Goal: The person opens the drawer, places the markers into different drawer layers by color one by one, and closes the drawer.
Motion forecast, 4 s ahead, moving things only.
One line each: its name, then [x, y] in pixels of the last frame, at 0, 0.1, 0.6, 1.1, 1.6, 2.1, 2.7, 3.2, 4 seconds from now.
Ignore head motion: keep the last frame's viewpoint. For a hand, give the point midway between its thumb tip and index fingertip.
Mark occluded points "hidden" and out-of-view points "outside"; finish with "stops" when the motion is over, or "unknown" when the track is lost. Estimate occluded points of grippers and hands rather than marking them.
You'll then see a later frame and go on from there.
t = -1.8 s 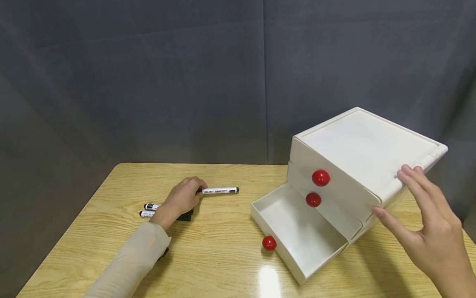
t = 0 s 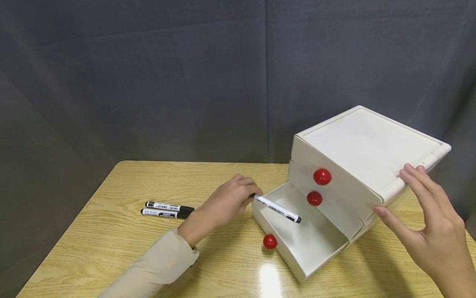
white marker with black cap: [275, 208] [277, 210] [285, 221] [288, 230] [286, 234] [286, 236] [281, 234] stops
left hand: [257, 196] [259, 197] [267, 204] [273, 209] [273, 210] [271, 210] [269, 206] [260, 205] [239, 202]

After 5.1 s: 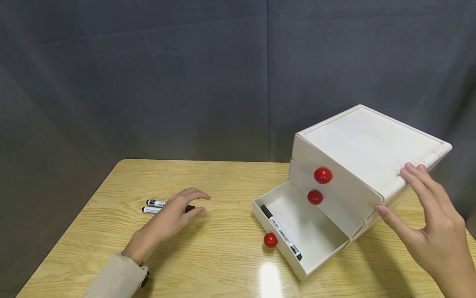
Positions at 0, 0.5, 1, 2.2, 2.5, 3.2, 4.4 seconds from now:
white marker with black cap: [165, 212] [165, 212] [165, 212] [167, 214] [168, 213] [179, 207] [214, 206]

